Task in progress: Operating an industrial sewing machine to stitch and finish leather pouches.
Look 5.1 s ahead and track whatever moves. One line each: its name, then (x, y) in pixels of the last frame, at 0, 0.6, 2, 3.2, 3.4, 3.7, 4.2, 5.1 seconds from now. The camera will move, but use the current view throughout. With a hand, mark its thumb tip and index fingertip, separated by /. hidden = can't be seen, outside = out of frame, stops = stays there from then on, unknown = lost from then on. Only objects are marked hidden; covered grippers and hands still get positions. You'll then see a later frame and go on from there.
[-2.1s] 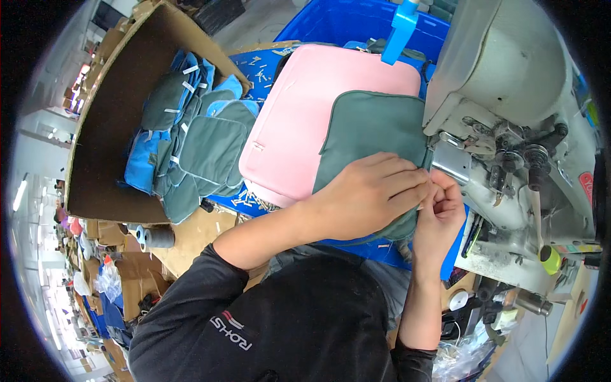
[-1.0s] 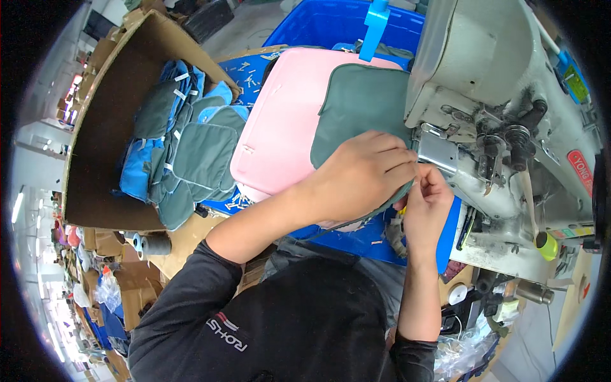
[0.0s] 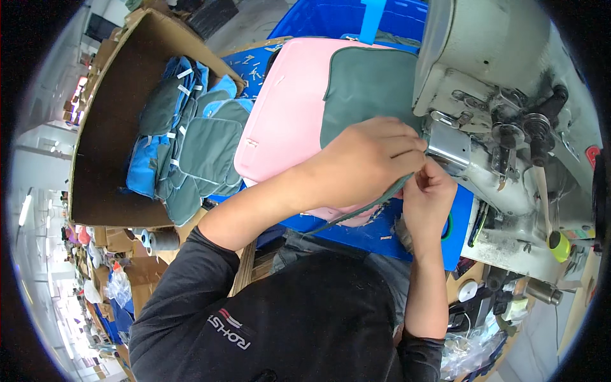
gray-green fabric panel: (372, 115) (369, 114) (352, 144) (354, 153) (356, 148) (357, 136) (355, 130) (358, 130)
gray-green piping strip: (380, 200) (372, 202) (386, 218) (390, 233) (388, 230) (391, 219) (381, 204) (375, 206)
left hand: (401, 170)/(416, 160) (398, 171)/(413, 161) (399, 188)/(422, 173) (394, 214)/(413, 196) (401, 205)/(419, 191) (408, 192)/(423, 177) (404, 173)/(412, 152) (403, 179)/(416, 158)
right hand: (406, 164)/(402, 171) (401, 167)/(400, 170) (424, 158)/(416, 165) (416, 200)/(423, 181) (420, 188)/(430, 166) (423, 175)/(432, 154) (426, 184)/(409, 188) (408, 180)/(424, 156)

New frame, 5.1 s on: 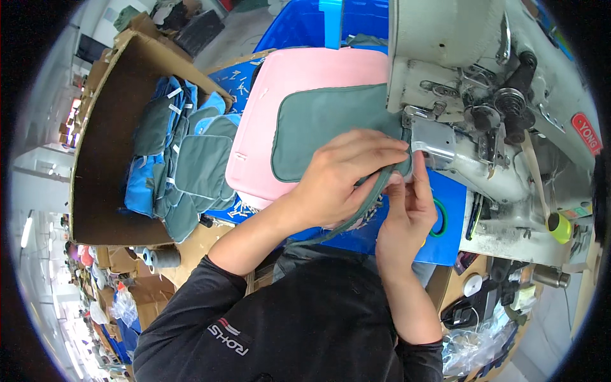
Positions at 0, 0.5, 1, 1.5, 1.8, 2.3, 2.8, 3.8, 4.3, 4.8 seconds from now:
gray-green fabric panel: (341, 134) (341, 136) (339, 135) (338, 127) (340, 122) (347, 130) (341, 119) (335, 123) (333, 128) (333, 141)
gray-green piping strip: (365, 207) (378, 214) (378, 219) (380, 211) (380, 209) (355, 192) (371, 211) (358, 198) (363, 205) (373, 211)
left hand: (389, 177)/(400, 155) (386, 184)/(405, 168) (390, 188)/(405, 170) (394, 181)/(406, 164) (393, 179)/(409, 163) (387, 157)/(395, 144) (388, 177)/(408, 164) (378, 156)/(400, 148) (387, 169)/(401, 159) (389, 174)/(404, 163)
right hand: (396, 178)/(410, 152) (401, 182)/(408, 164) (400, 183)/(413, 154) (405, 171)/(414, 147) (405, 164)/(411, 151) (380, 154)/(382, 154) (397, 171)/(394, 168) (390, 160)/(390, 171) (397, 165)/(392, 169) (404, 160)/(398, 162)

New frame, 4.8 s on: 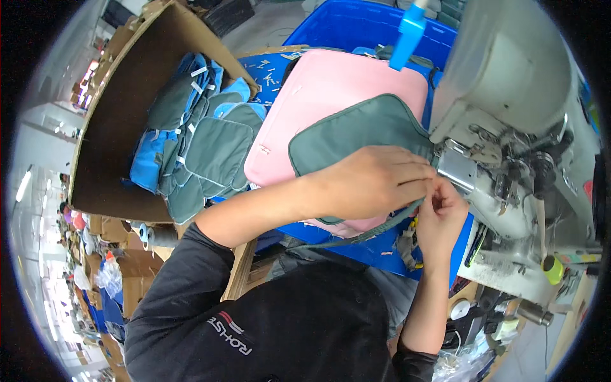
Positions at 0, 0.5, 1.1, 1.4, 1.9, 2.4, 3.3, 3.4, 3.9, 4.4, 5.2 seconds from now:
gray-green fabric panel: (361, 151) (360, 151) (364, 174) (366, 174) (371, 179) (370, 172) stops
gray-green piping strip: (389, 225) (378, 206) (406, 228) (413, 225) (416, 227) (416, 212) (423, 200) (421, 199) (423, 189) (410, 193) (415, 169)
scissors with green and yellow handles: (413, 237) (413, 237) (413, 237) (413, 237) (413, 237) (413, 237) (427, 229) (425, 231) (452, 252) (441, 256) (424, 259)
left hand: (411, 193)/(426, 186) (400, 178)/(423, 172) (409, 203)/(433, 185) (413, 201)/(438, 182) (409, 209)/(429, 190) (409, 182)/(409, 168) (421, 192)/(413, 205) (419, 193)/(412, 205) (418, 197)/(415, 205) (407, 204)/(405, 211) (431, 177)/(419, 194)
right hand: (424, 182)/(418, 182) (410, 179)/(407, 192) (427, 180)/(420, 185) (431, 189)/(423, 190) (417, 206)/(423, 186) (406, 209)/(418, 190) (426, 258)/(439, 228) (428, 261)/(438, 233) (450, 275)/(454, 267) (422, 273)/(442, 265) (433, 286)/(400, 270)

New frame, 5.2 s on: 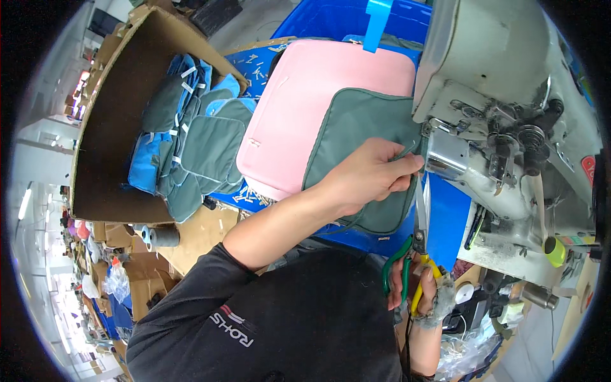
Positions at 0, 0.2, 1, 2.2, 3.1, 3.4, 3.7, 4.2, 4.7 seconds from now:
gray-green piping strip: (405, 153) (403, 153) (405, 173) (398, 169) (399, 170) (399, 168) (398, 152) (403, 157) hidden
scissors with green and yellow handles: (419, 244) (418, 244) (414, 235) (410, 235) (410, 230) (413, 226) (441, 234) (446, 230) (463, 224)
left hand: (422, 160)/(410, 178) (422, 160)/(413, 180) (420, 178)/(412, 159) (405, 178)/(407, 173) (407, 178)/(408, 173) (407, 176)/(407, 169) (398, 156)/(403, 143) (403, 166)/(409, 153) (403, 237)/(416, 201)
right hand: (430, 272)/(398, 256) (430, 272)/(399, 258) (424, 252)/(397, 255) (421, 255)/(390, 270) (411, 246)/(394, 259) (418, 244)/(394, 259) (442, 263)/(429, 255) (444, 248)/(448, 254) (454, 249)/(473, 238)

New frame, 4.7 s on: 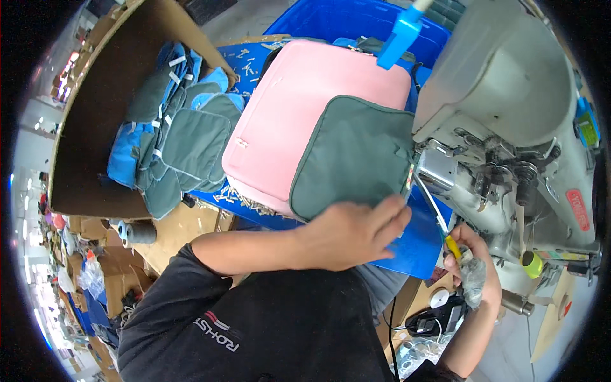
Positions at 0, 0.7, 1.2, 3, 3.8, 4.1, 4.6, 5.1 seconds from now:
gray-green fabric panel: (353, 162) (354, 166) (353, 163) (355, 172) (365, 179) (361, 174) (354, 173) (354, 173)
gray-green piping strip: hidden hidden hidden (392, 171) (368, 150) (360, 141) (384, 156) (387, 157)
scissors with green and yellow handles: (447, 236) (455, 220) (442, 243) (398, 242) stops
left hand: (387, 246)/(402, 212) (366, 247)/(385, 229) (364, 247)/(384, 229) (385, 179)/(415, 171) (392, 163)/(397, 160) (383, 153)/(389, 140) (396, 173)/(391, 172) (402, 170)/(391, 178)
right hand: (436, 259)/(454, 249) (448, 245)/(461, 227) (430, 269)/(449, 258) (398, 201)/(408, 194) (399, 183)/(403, 177) (392, 170)/(401, 166) (402, 185)/(398, 185) (406, 181)/(399, 186)

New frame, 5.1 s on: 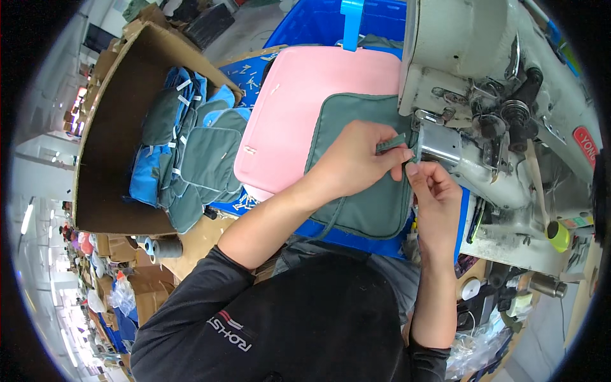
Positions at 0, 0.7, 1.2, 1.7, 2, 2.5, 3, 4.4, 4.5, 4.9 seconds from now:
gray-green fabric panel: (359, 164) (358, 164) (358, 163) (360, 163) (363, 162) (359, 161) (363, 143) (353, 120) (328, 124) (321, 120)
gray-green piping strip: (390, 144) (392, 149) (396, 153) (389, 185) (304, 228) (403, 196) (412, 180) hidden hidden hidden
scissors with green and yellow handles: (413, 229) (413, 229) (413, 229) (413, 229) (413, 229) (413, 229) (413, 229) (418, 219) (416, 218) (379, 201)
left hand: (406, 155)/(397, 164) (410, 156)/(395, 170) (404, 158)/(392, 159) (377, 180)/(406, 160) (384, 178)/(409, 161) (392, 181)/(408, 163) (394, 168)/(412, 150) (353, 187)/(372, 158) (333, 192)/(351, 163) (326, 183)/(339, 153)
right hand: (412, 166)/(406, 172) (415, 166)/(409, 166) (414, 164)/(410, 169) (414, 167)/(414, 169) (416, 169)/(417, 170) (411, 182)/(412, 165) (420, 166)/(417, 152) (416, 247)/(436, 218) (407, 249)/(433, 214) (386, 229)/(407, 190)

